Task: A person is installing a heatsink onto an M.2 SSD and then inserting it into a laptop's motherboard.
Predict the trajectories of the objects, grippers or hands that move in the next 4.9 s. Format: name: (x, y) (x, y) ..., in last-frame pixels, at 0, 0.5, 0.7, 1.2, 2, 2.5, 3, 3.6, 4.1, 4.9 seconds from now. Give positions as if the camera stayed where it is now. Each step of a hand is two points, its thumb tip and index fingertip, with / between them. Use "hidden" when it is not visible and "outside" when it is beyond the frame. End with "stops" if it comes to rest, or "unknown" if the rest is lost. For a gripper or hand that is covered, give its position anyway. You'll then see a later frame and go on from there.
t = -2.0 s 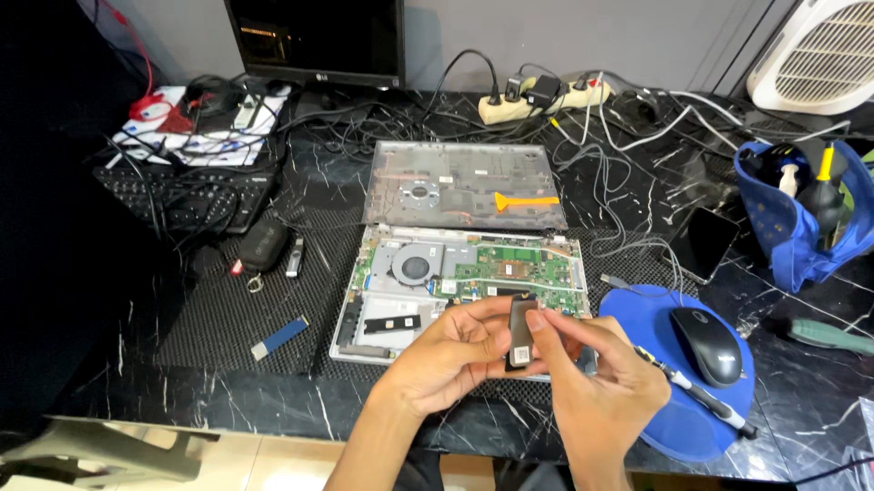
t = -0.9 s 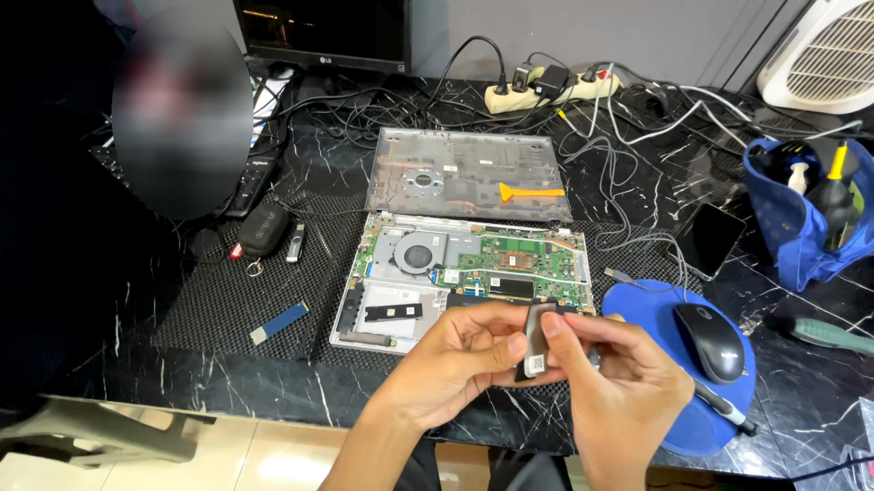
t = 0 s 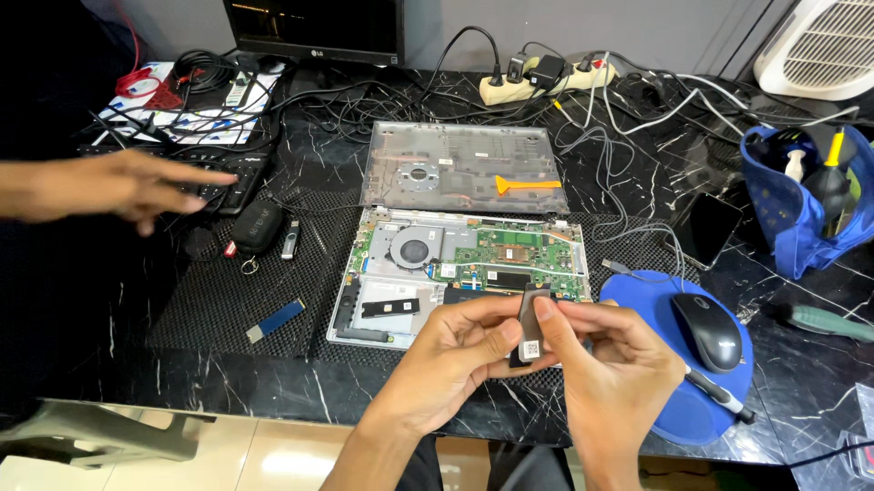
M.2 SSD with gray pad and white label: (531, 327) (531, 324) (532, 324) (535, 328) (533, 329) (534, 329) (526, 317) (528, 322) (529, 315) (506, 296)
left hand: (520, 334)/(540, 314) (522, 330)/(547, 302) (523, 328)/(548, 296) (523, 330)/(543, 303) (524, 320)/(555, 312) (527, 326)/(554, 307) (510, 321)/(537, 292) (514, 325)/(530, 297) (502, 311)/(528, 293) (508, 302)/(501, 293)
right hand: (545, 305)/(557, 306) (546, 300)/(559, 304) (549, 299)/(562, 301) (549, 300)/(562, 304) (548, 304)/(549, 273) (546, 310)/(540, 282) (538, 309)/(535, 289) (539, 318)/(539, 307) (542, 305)/(533, 299) (530, 292)/(524, 279)

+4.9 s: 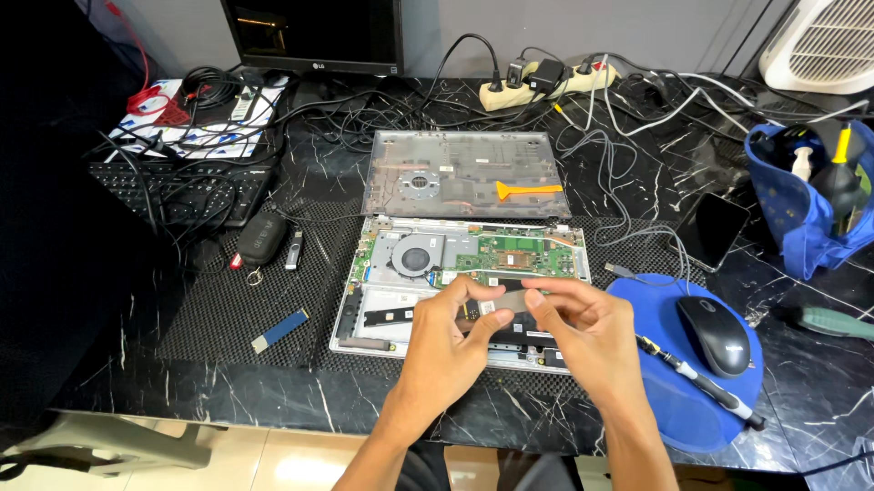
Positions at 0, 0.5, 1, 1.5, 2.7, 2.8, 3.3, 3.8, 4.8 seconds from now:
M.2 SSD with gray pad and white label: (505, 303) (513, 308) (510, 303) (502, 323) (508, 293) (509, 290) (509, 289) (510, 287) (527, 290)
black heatsink strip with white stickers: (391, 315) (391, 315) (391, 315) hidden (463, 306) (467, 306) (448, 273) (443, 273) (457, 300)
left hand: (506, 309)/(499, 299) (517, 313)/(511, 309) (496, 303)/(504, 295) (448, 324)/(446, 285) (465, 317)/(471, 292) (470, 316)/(480, 296) (454, 286)/(450, 246) (445, 282)/(440, 244) (448, 271)/(475, 257)
right hand: (529, 298)/(523, 284) (526, 303)/(528, 295) (533, 296)/(523, 292) (519, 324)/(516, 315) (520, 295)/(521, 294) (522, 295)/(522, 296) (520, 296)/(522, 295) (523, 290)/(524, 296) (527, 290)/(525, 284)

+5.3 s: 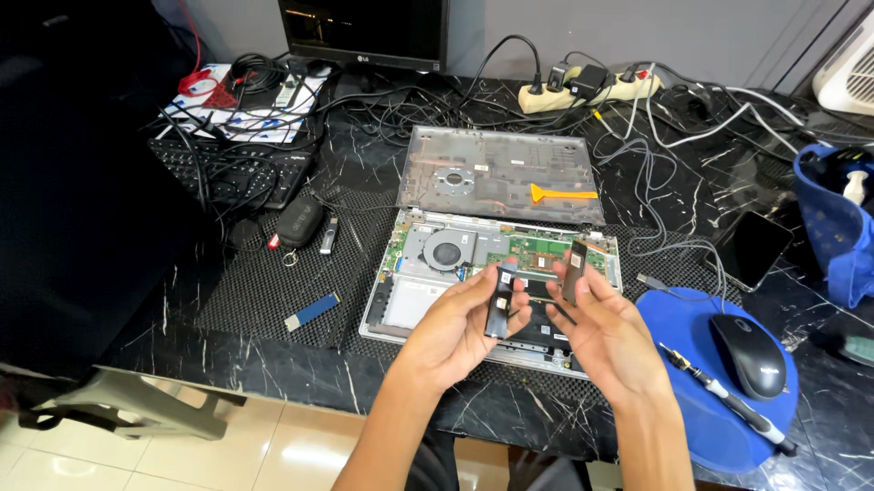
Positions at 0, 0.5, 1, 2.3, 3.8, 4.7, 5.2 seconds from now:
M.2 SSD with gray pad and white label: (575, 271) (575, 257) (566, 270) (575, 280) (532, 309) (527, 324) (530, 341)
black heatsink strip with white stickers: (500, 301) (505, 294) (502, 294) (511, 298) (525, 312) (521, 327) (526, 342)
left hand: (496, 272)/(508, 272) (524, 295)/(535, 279) (527, 300)/(526, 263) (529, 298)/(542, 284) (521, 294)/(519, 305) (525, 296)/(527, 312) (539, 310)/(534, 328)
right hand: (577, 284)/(562, 254) (577, 267)/(574, 244) (557, 285)/(572, 254) (565, 294)/(565, 259) (554, 292)/(547, 282) (556, 310)/(543, 285) (564, 330)/(549, 313)

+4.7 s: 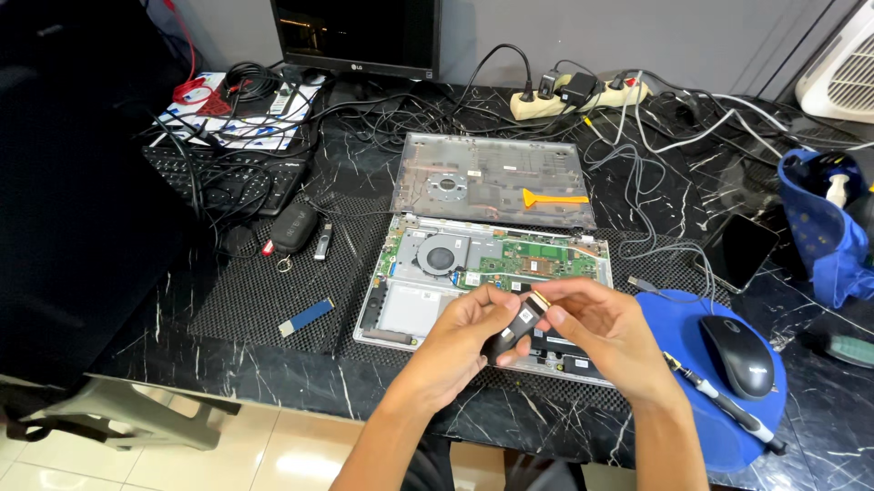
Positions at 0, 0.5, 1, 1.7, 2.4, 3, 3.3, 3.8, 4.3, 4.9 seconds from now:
black heatsink strip with white stickers: (513, 329) (517, 344) (529, 329) (518, 308) (532, 241) (530, 236) (524, 230) (551, 238) (558, 239) (560, 244)
left hand: (517, 298)/(519, 314) (530, 311)/(525, 329) (529, 307)/(533, 319) (542, 301)/(537, 293) (542, 249)/(549, 222) (536, 241)/(546, 226) (522, 235)/(534, 222) (546, 245)/(574, 230) (562, 247)/(583, 235) (561, 248)/(578, 241)
right hand: (548, 312)/(534, 287) (554, 330)/(540, 314) (554, 321)/(544, 307) (553, 299)/(547, 289) (557, 251)/(559, 224) (546, 246)/(554, 218) (579, 238)/(580, 218) (597, 240)/(596, 234) (600, 246)/(596, 240) (600, 249)/(596, 244)

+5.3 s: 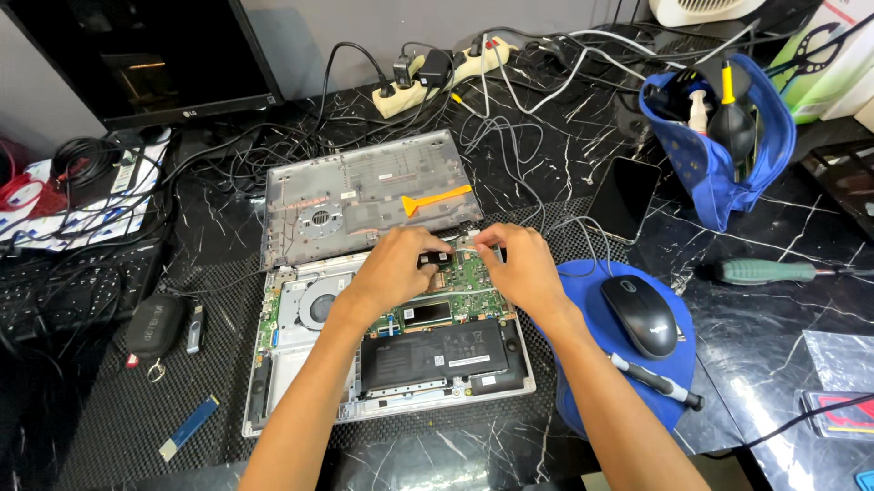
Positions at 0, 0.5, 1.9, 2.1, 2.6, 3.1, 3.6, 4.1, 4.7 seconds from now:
black heatsink strip with white stickers: (433, 258) (441, 256) (435, 258) (418, 253) (369, 320) (418, 364) hidden hidden hidden
left hand: (434, 265)/(450, 251) (441, 263)/(454, 249) (436, 267)/(449, 254) (421, 264)/(436, 251) (373, 335)/(389, 304) (393, 388)/(419, 343) (440, 341)/(443, 335) (450, 329)/(447, 330) (440, 342)/(447, 332)
right hand: (480, 248)/(476, 243) (483, 249)/(477, 243) (480, 252)/(472, 239) (480, 252)/(471, 240) (481, 291)/(475, 282) (477, 356)/(473, 341) (479, 317)/(477, 315) (462, 322)/(466, 320) (471, 321)/(464, 317)

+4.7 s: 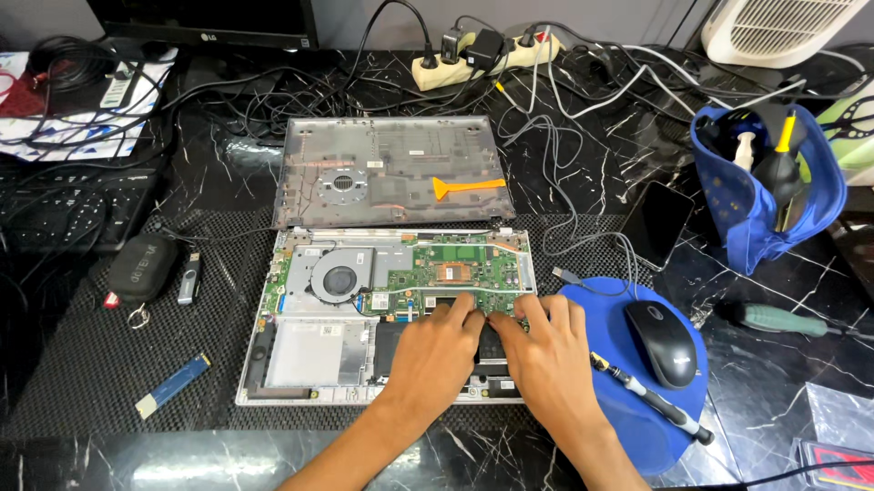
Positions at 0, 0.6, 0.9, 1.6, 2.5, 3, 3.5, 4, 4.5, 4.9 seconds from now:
left hand: (460, 337)/(469, 328) (458, 338)/(469, 329) (459, 336)/(470, 326) (474, 324)/(472, 329) stops

